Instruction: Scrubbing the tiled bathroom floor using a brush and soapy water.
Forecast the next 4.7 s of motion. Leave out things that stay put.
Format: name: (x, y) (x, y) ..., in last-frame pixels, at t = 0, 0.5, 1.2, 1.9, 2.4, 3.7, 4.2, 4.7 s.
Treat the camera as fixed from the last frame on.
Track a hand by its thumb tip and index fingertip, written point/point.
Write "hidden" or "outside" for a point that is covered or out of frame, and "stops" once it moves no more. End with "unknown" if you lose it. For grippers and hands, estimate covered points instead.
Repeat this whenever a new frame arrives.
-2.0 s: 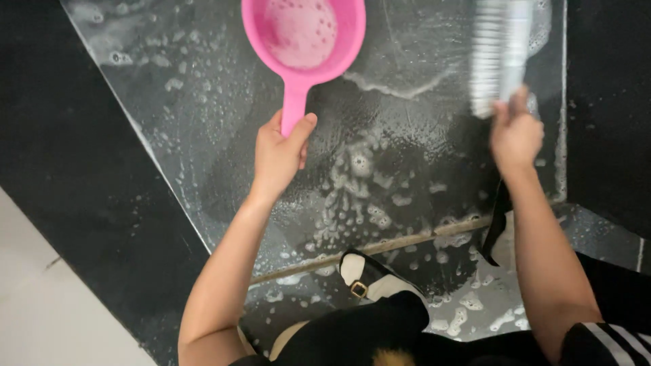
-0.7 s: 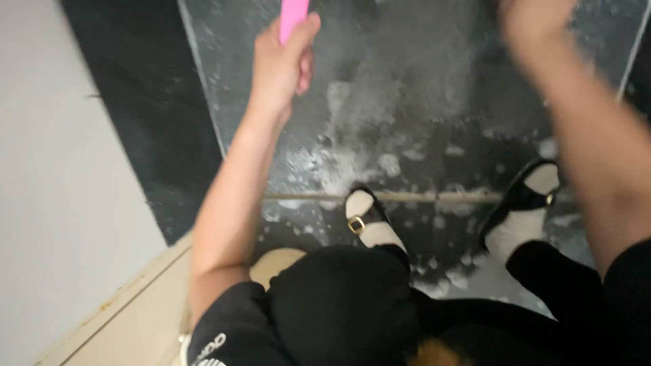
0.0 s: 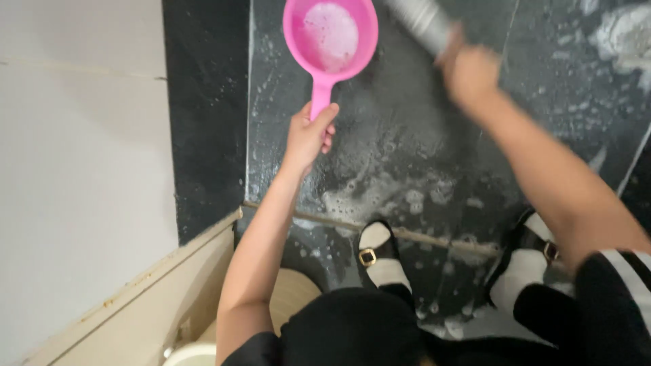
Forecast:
pink plastic water dipper: (330, 43) (315, 12) (255, 33) (264, 56) (239, 87) outside outside outside
grey scrub brush with white bristles: (427, 25) (402, 28) (415, 14) (372, 79) (306, 139) outside (583, 13) (640, 35)
left hand: (335, 108)/(333, 116) (318, 68)/(307, 68) (269, 77)/(272, 87) (277, 94)/(280, 103) (250, 112)/(257, 121) (327, 47)/(329, 61) (403, 17)/(398, 34) (415, 39)/(409, 52)
right hand: (448, 66)/(464, 39) (427, 59)/(444, 29) (426, 45)/(434, 20) (402, 113)/(410, 84) (334, 144)/(332, 130) outside outside/(499, 3) outside

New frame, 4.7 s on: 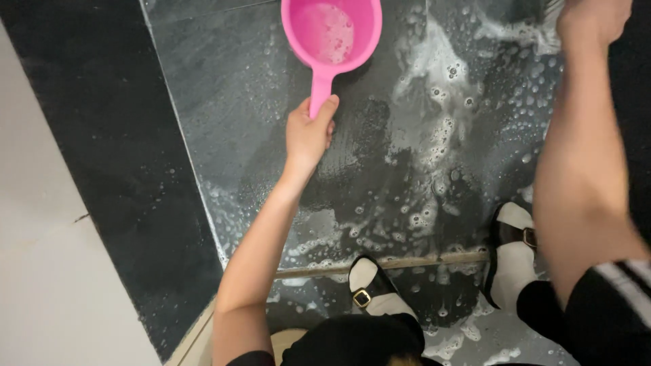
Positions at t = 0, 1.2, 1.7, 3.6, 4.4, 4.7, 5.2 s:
pink plastic water dipper: (331, 33) (327, 106) (211, 185) (179, 107) (184, 42) (194, 46) (342, 97)
grey scrub brush with white bristles: (551, 20) (511, 78) (304, 154) hidden (378, 31) outside outside
left hand: (332, 98)/(332, 109) (325, 164)/(326, 174) (221, 188)/(231, 195) (210, 158)/(224, 171) (222, 120)/(231, 136) (270, 174)/(284, 193) (407, 199)/(421, 223)
right hand: (574, 0)/outside (490, 121)/(515, 107) (346, 177)/(339, 156) unknown

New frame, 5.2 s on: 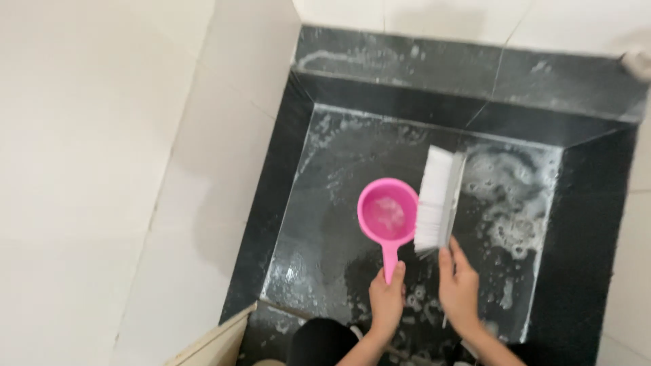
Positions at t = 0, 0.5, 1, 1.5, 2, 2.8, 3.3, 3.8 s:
pink plastic water dipper: (390, 217) (387, 231) (312, 352) outside hidden hidden hidden hidden
grey scrub brush with white bristles: (440, 205) (454, 237) (518, 361) outside hidden hidden hidden hidden
left hand: (399, 262)/(402, 276) (397, 287)/(392, 299) outside unknown
right hand: (442, 249)/(448, 235) (458, 286)/(470, 267) outside unknown

